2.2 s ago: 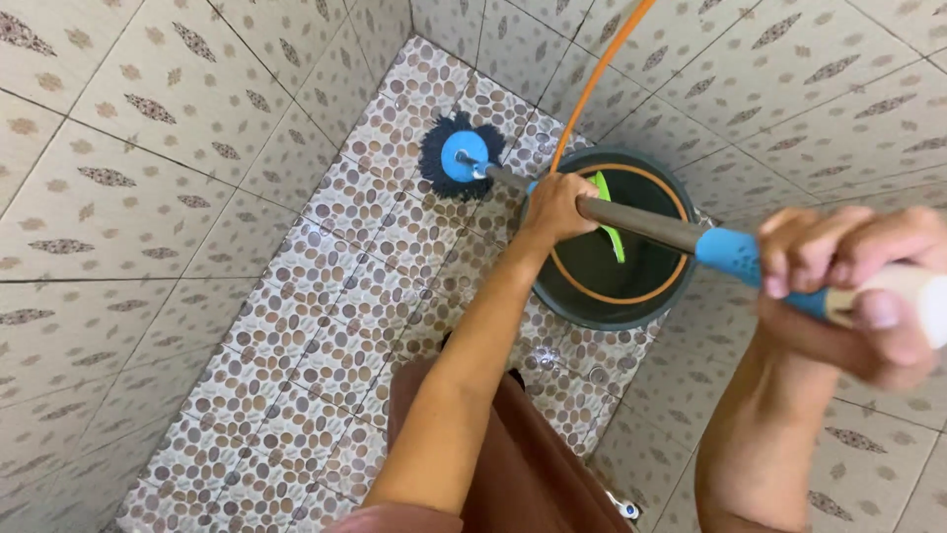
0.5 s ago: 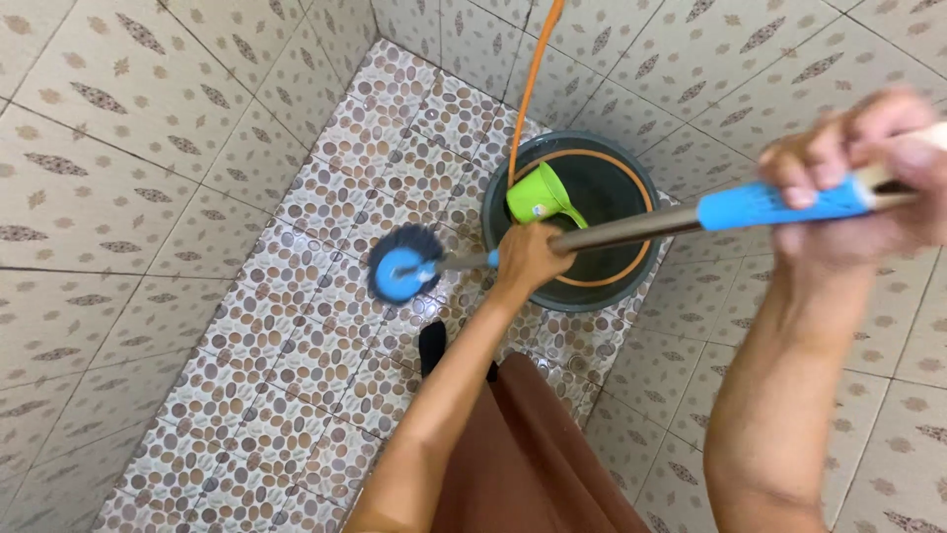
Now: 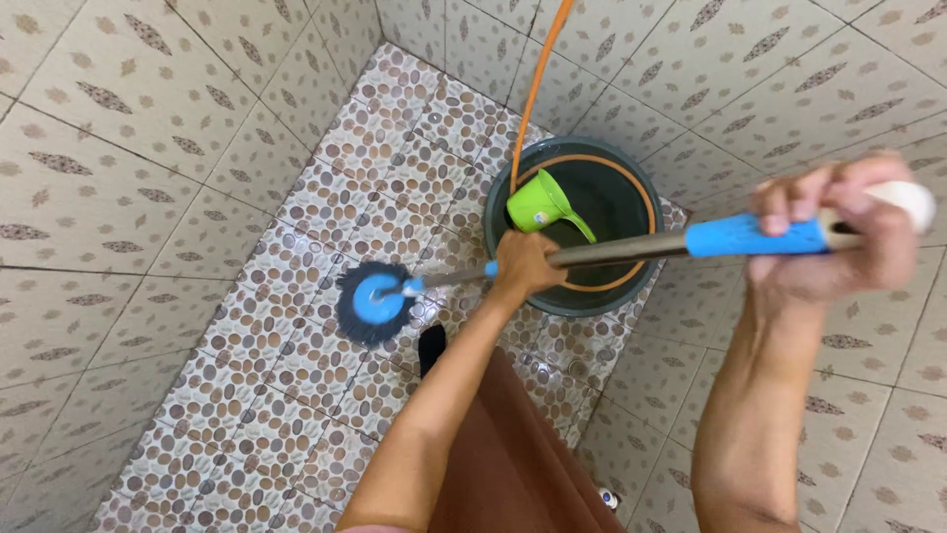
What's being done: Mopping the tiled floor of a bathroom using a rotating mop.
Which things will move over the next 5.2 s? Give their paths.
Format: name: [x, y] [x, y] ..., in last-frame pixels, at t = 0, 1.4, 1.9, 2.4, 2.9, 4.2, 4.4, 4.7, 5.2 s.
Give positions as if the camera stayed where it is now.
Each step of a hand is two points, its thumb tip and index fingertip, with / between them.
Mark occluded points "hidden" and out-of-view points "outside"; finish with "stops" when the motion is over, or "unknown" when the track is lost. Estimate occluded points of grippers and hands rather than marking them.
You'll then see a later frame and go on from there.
spin mop with blue head and metal pole: [574, 256] [601, 267] [663, 218] [682, 241] [682, 253] [558, 283] [586, 273] [620, 236] [582, 234]
left hand: [564, 270]/[557, 259] [585, 280]/[577, 273] [632, 208]/[623, 209] [665, 246]/[647, 251] [670, 252]/[660, 254] [548, 290]/[541, 286] [575, 280]/[569, 272] [605, 239]/[593, 236] [580, 241]/[572, 240]
right hand: [851, 202]/[824, 219] [903, 196]/[863, 216] [915, 276]/[917, 271] outside outside [785, 189]/[770, 205] [897, 199]/[877, 204] outside/[921, 282] [946, 146]/[891, 186]

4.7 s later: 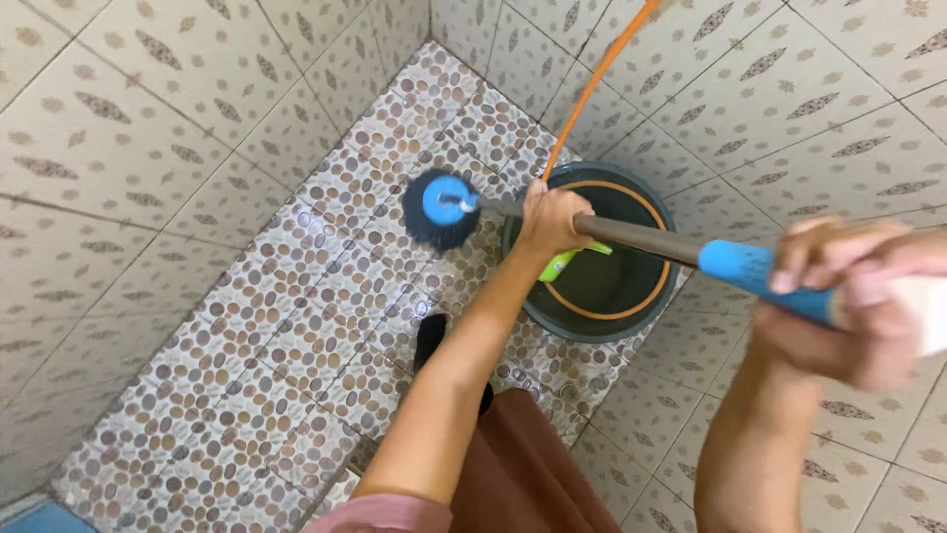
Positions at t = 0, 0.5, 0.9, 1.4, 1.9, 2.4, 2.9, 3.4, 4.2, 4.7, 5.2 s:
spin mop with blue head and metal pole: [602, 228] [567, 225] [461, 258] [530, 191] [501, 189] [343, 249] [386, 196] [461, 166] [454, 198] [446, 208] [482, 252]
left hand: [589, 237]/[578, 233] [566, 236]/[558, 235] [468, 274]/[457, 270] [540, 201]/[534, 183] [510, 203]/[507, 182] [370, 252]/[355, 262] [428, 217]/[410, 217] [474, 184]/[471, 175] [465, 222]/[458, 204] [455, 225]/[448, 219] [472, 262]/[467, 254]
right hand: [895, 274]/[866, 276] [898, 158]/[849, 194] [624, 177]/[617, 184] [751, 218]/[764, 200] [755, 145]/[742, 155] [432, 171]/[423, 164] [532, 116]/[522, 105] [631, 183]/[627, 172] [694, 154]/[679, 160] [614, 218]/[615, 210] [670, 320]/[656, 310]

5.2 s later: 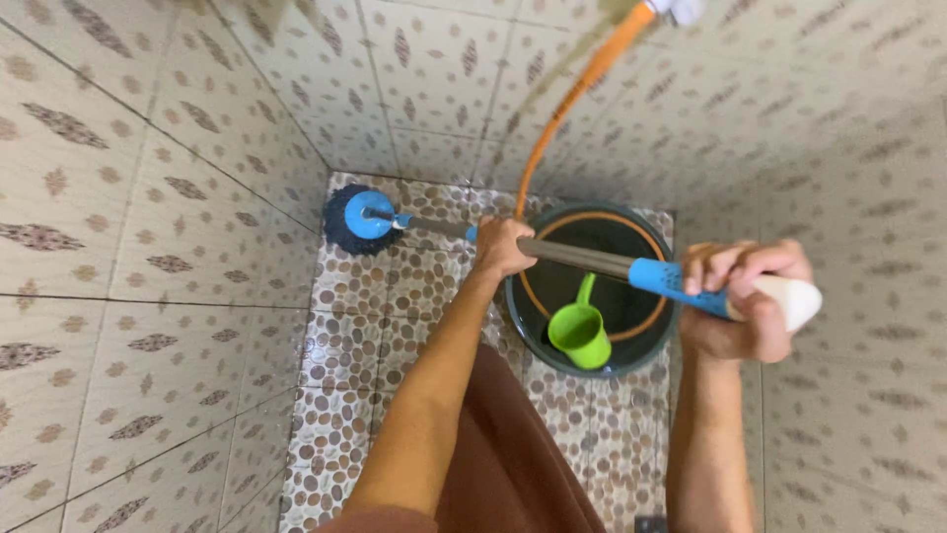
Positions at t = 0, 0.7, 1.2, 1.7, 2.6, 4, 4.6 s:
spin mop with blue head and metal pole: [543, 250] [653, 310] [544, 336] [654, 375] [491, 350] [490, 335] [597, 363]
left hand: [530, 258]/[524, 251] [631, 309]/[627, 309] [530, 346]/[527, 337] [633, 377]/[627, 372] [472, 352]/[469, 348] [475, 339]/[474, 332] [587, 356]/[581, 355]
right hand: [760, 293]/[742, 284] [938, 399]/[908, 404] [750, 391]/[742, 389] [859, 490]/[834, 463] [656, 425]/[645, 410] [643, 433]/[642, 415] outside/[794, 515]

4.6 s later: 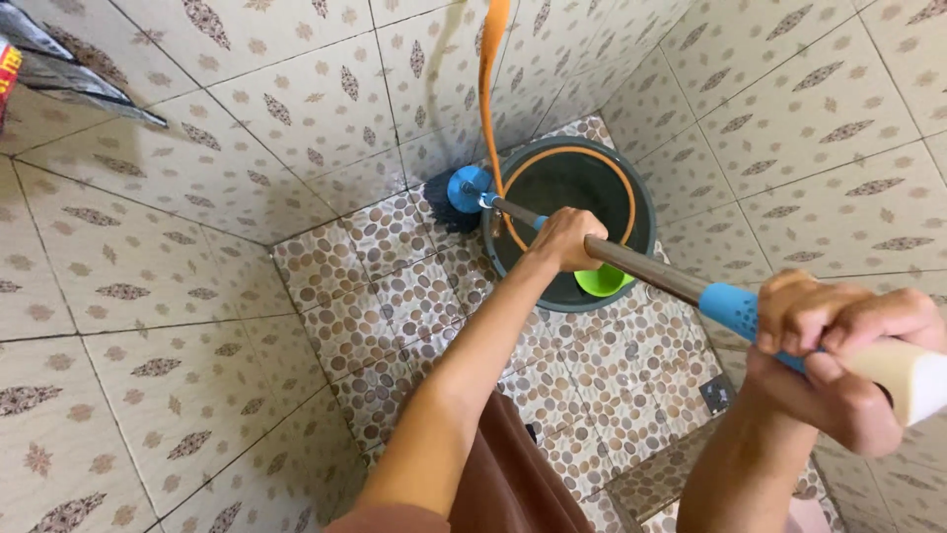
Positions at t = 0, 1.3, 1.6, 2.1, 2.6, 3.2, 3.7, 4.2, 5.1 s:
spin mop with blue head and metal pole: [611, 253] [617, 277] [613, 276] [507, 283] [592, 275] [608, 297] [612, 275] [580, 256] [565, 278]
left hand: [601, 250]/[594, 251] [612, 269]/[603, 270] [602, 280]/[595, 274] [500, 282]/[495, 275] [580, 273]/[575, 262] [590, 311]/[582, 304] [608, 271]/[598, 268] [579, 257]/[572, 252] [563, 271]/[558, 266]
right hand: [838, 363]/[868, 332] [840, 395]/[861, 370] [879, 374]/[877, 350] [686, 340]/[681, 322] [766, 408]/[789, 399] [928, 273]/[888, 288] [909, 375]/[896, 361] [837, 330]/[836, 314] [803, 343]/[813, 336]

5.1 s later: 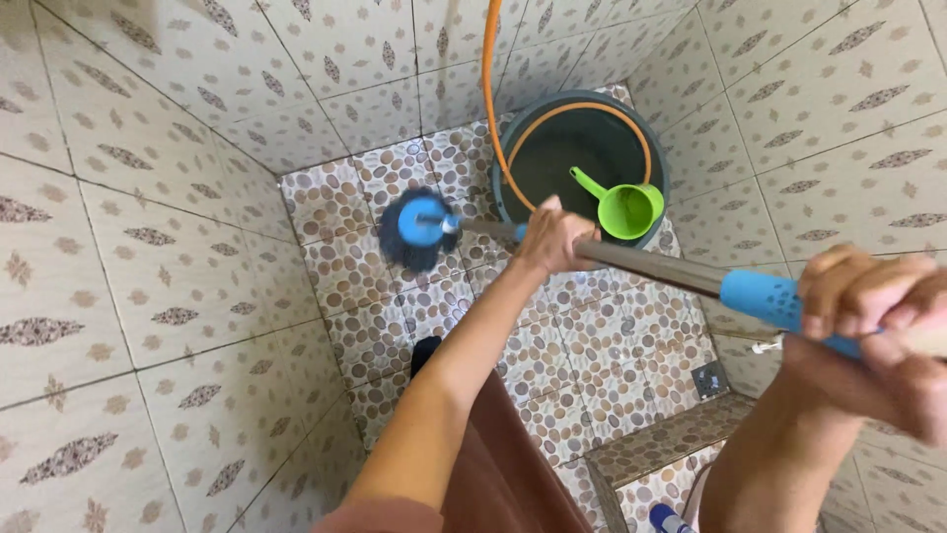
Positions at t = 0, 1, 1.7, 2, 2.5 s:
spin mop with blue head and metal pole: [604, 253] [579, 276] [629, 235] [571, 263] [605, 261]
left hand: [593, 249]/[588, 244] [571, 280]/[561, 268] [615, 238]/[607, 238] [562, 268]/[555, 265] [597, 256]/[583, 259]
right hand: [876, 330]/[889, 323] [874, 315]/[866, 308] [921, 349]/[919, 325] [865, 332]/[846, 305] [899, 353]/[908, 340]

